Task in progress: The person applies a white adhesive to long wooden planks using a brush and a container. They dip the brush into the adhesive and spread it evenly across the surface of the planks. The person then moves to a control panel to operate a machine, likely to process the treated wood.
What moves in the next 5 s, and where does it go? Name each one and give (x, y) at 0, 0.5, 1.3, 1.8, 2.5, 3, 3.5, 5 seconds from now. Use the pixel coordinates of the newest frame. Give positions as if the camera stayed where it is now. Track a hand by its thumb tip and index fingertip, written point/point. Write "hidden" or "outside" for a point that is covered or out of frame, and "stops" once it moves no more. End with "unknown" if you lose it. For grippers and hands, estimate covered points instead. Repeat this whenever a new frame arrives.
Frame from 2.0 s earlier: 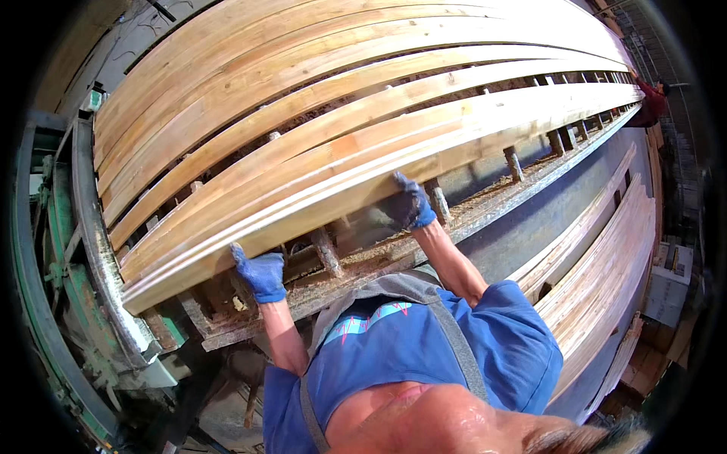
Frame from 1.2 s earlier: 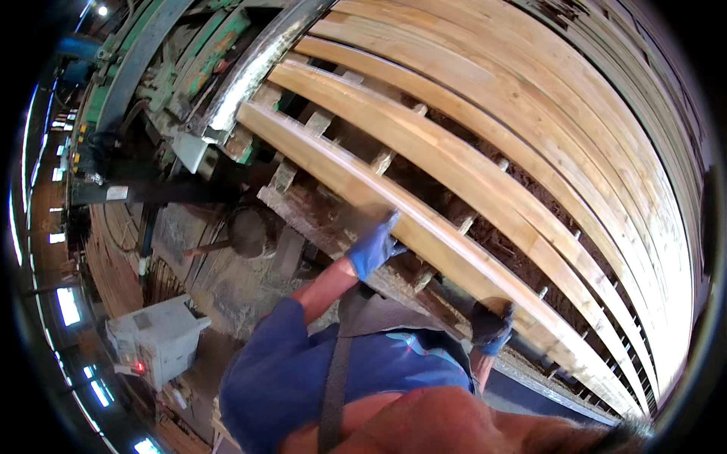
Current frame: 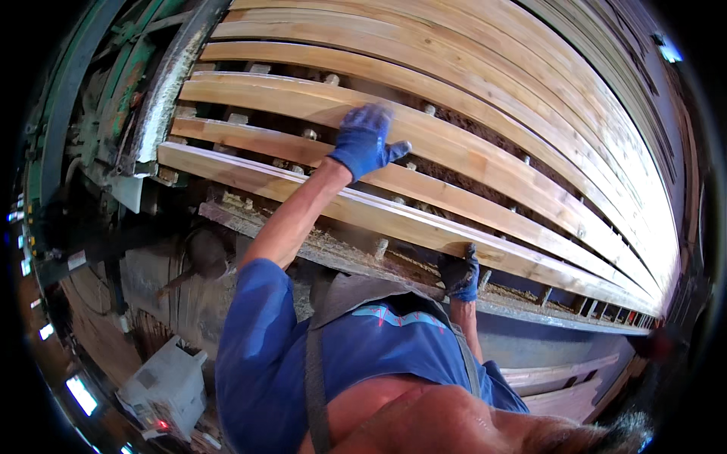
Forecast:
bunch of long wooden planks: (403, 222) (401, 205) (373, 181) (301, 189) stops
long wooden plank: (426, 138) (403, 138) hidden hidden hidden hidden hidden hidden
rectangular glue tray with handle: hidden hidden hidden (247, 257) (247, 257) (247, 257) (247, 257) (285, 236)
glue scraper: hidden hidden hidden hidden (228, 246) (247, 233) (244, 234) (259, 262)
left hand: (408, 151)/(396, 110) (391, 211)/(387, 172) (368, 242)/(365, 226) (344, 299)/(338, 290) (242, 298)/(242, 296) (253, 246)/(252, 246) (253, 249)/(250, 248) (308, 252)/(312, 247)
right hand: (472, 247)/(461, 240) (477, 241)/(468, 238) (487, 234)/(480, 234) (471, 246)/(463, 238) (300, 305)/(296, 298) (308, 332)/(313, 327) (321, 331)/(320, 325) (268, 267)/(265, 256)

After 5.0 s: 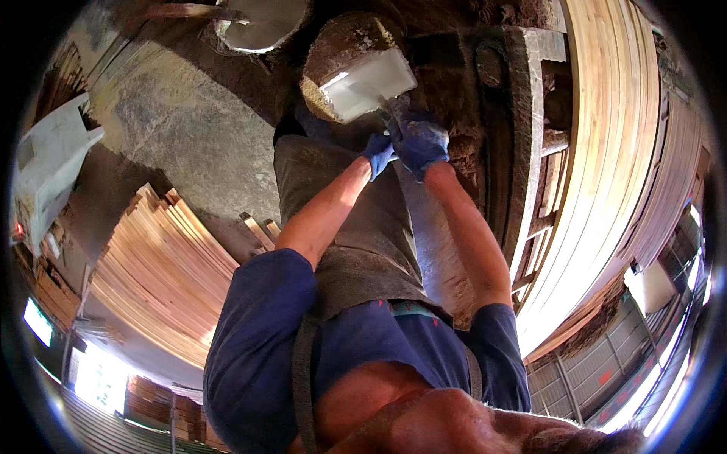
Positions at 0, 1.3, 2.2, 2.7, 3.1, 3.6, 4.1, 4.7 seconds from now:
rectangular glue tray with handle: (368, 85) (303, 27) (269, 65) (274, 79) (280, 68) (331, 62) (299, 50) (247, 62)
glue scraper: (386, 108) (399, 91) (401, 90) (384, 81) (387, 81) (350, 95) (413, 101) (393, 73)
left hand: (404, 135)/(407, 133) (328, 88)/(327, 111) (280, 103)/(278, 119) (296, 122)/(295, 131) (300, 111)/(299, 120) (328, 110)/(322, 127) (311, 98)/(310, 111) (266, 105)/(268, 121)
right hand: (392, 123)/(394, 107) (410, 111)/(415, 102) (415, 103)/(421, 98) (393, 98)/(389, 93) (403, 104)/(394, 97) (380, 139)/(376, 118) (435, 139)/(436, 121) (392, 91)/(399, 89)

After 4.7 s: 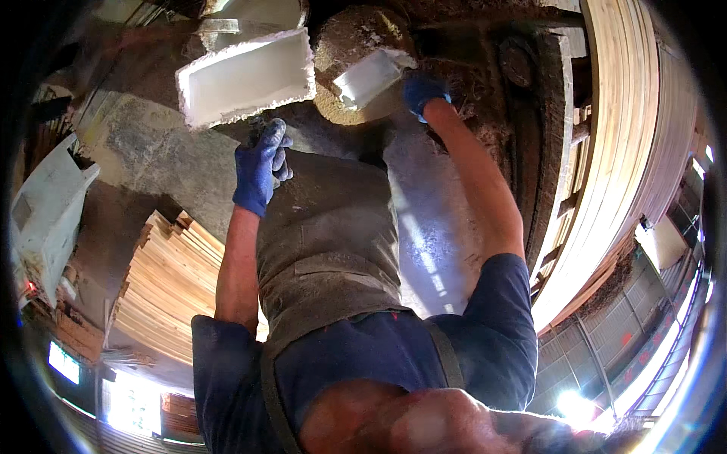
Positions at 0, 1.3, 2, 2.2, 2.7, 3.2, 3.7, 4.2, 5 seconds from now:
rectangular glue tray with handle: (247, 78) (255, 90) (282, 104) (281, 107) (322, 82) (334, 75) (329, 57) (247, 55) (229, 87)
glue scraper: (402, 68) (384, 91) (379, 81) (379, 80) (421, 98) (384, 128) (367, 99) (406, 116) (381, 96)
left hand: (280, 125)/(285, 141) (287, 134)/(288, 147) (314, 151)/(313, 157) (312, 153)/(312, 158) (334, 133)/(333, 146) (353, 129)/(350, 143) (331, 106)/(339, 121) (282, 111)/(284, 128) (260, 129)/(263, 139)
right hand: (404, 88)/(409, 84) (404, 104)/(397, 104) (394, 96)/(386, 99) (395, 93)/(386, 94) (452, 130)/(447, 108) (434, 176)/(417, 145) (406, 148)/(398, 136) (423, 136)/(426, 126) (395, 106)/(393, 106)

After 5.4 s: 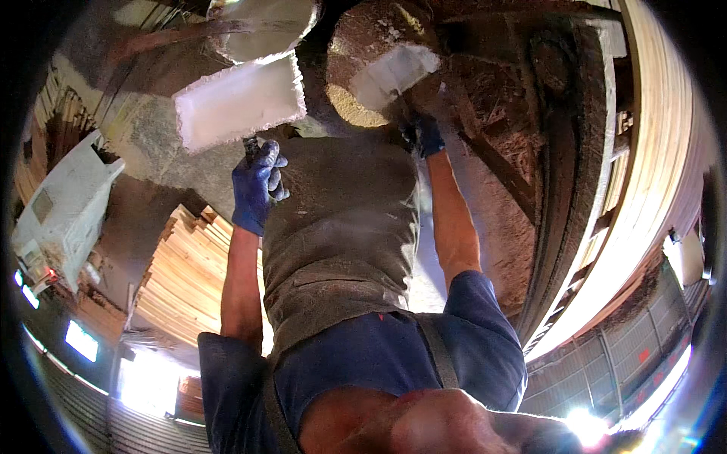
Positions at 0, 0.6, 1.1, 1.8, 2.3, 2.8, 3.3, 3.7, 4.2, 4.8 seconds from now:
rectangular glue tray with handle: (241, 100) (294, 99) (327, 64) (245, 88) (267, 96) (313, 82) (251, 65) (251, 73) (273, 79) (306, 65)
glue scraper: (398, 95) (417, 86) (395, 147) (385, 95) (406, 68) (364, 131) (417, 109) (395, 94) (411, 63) (432, 147)
left hand: (274, 149)/(279, 156) (327, 151)/(328, 158) (343, 128)/(342, 144) (274, 135)/(277, 149) (293, 141)/(298, 158) (336, 133)/(337, 152) (287, 117)/(292, 135) (282, 121)/(288, 134) (300, 126)/(306, 143) (330, 121)/(333, 137)
right hand: (409, 114)/(403, 116) (451, 123)/(443, 108) (444, 206)/(434, 180) (389, 98)/(392, 89) (423, 73)/(428, 65) (413, 166)/(405, 156) (445, 127)/(446, 119) (400, 98)/(404, 89) (444, 77)/(446, 65) (468, 178)/(461, 176)

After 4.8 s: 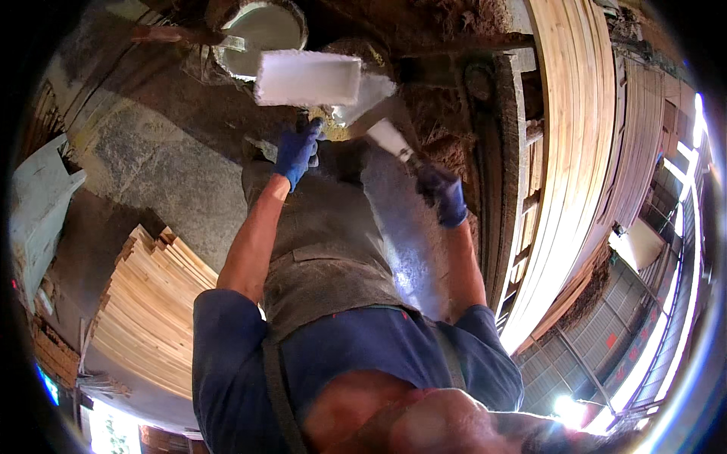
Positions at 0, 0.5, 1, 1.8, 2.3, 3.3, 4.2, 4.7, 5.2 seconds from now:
rectangular glue tray with handle: (308, 78) (241, 91) (228, 104) (284, 104) (297, 74) (220, 113) (243, 119) (247, 129) (242, 125)
glue scraper: (396, 145) (384, 92) (382, 97) (375, 103) (402, 117) (371, 112) (351, 113) (344, 108) (347, 96)
left hand: (321, 124)/(320, 138) (262, 129)/(263, 137) (249, 140)/(250, 149) (300, 143)/(301, 152) (310, 118)/(307, 131) (242, 149)/(245, 157) (273, 157)/(275, 165) (277, 162)/(278, 169) (271, 160)/(275, 166)
right hand: (424, 166)/(418, 167) (394, 107)/(397, 103) (386, 107)/(389, 103) (401, 131)/(400, 114) (424, 153)/(428, 140) (372, 114)/(382, 112) (368, 115)/(360, 110) (363, 109)/(354, 100) (360, 100)/(353, 93)

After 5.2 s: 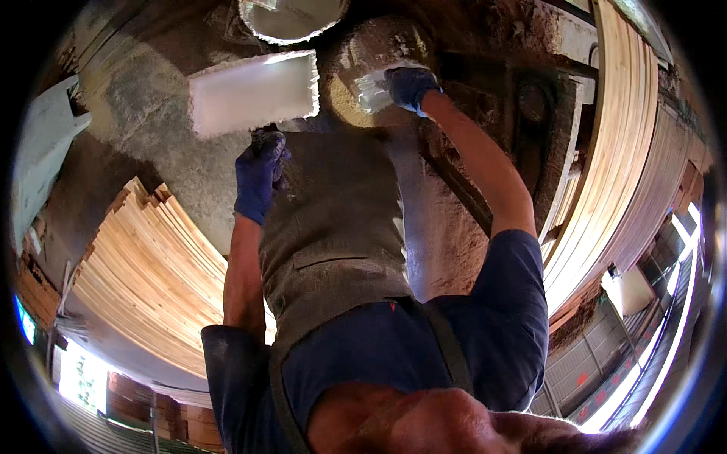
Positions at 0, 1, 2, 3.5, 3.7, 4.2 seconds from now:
rectangular glue tray with handle: (253, 93) (364, 70) (387, 55) (411, 101) stops
glue scraper: (381, 83) (403, 140) (454, 185) (447, 199) (440, 193) (336, 72)
left hand: (280, 140)/(283, 146) (364, 122)/(360, 134) (389, 104)/(388, 123) (423, 144)/(419, 140) (413, 169)/(413, 170) (189, 209)/(204, 209)
right hand: (393, 90)/(387, 81) (419, 182)/(421, 172) (447, 227)/(456, 209) (447, 226)/(444, 219) (444, 225)/(439, 216) (320, 92)/(316, 91)

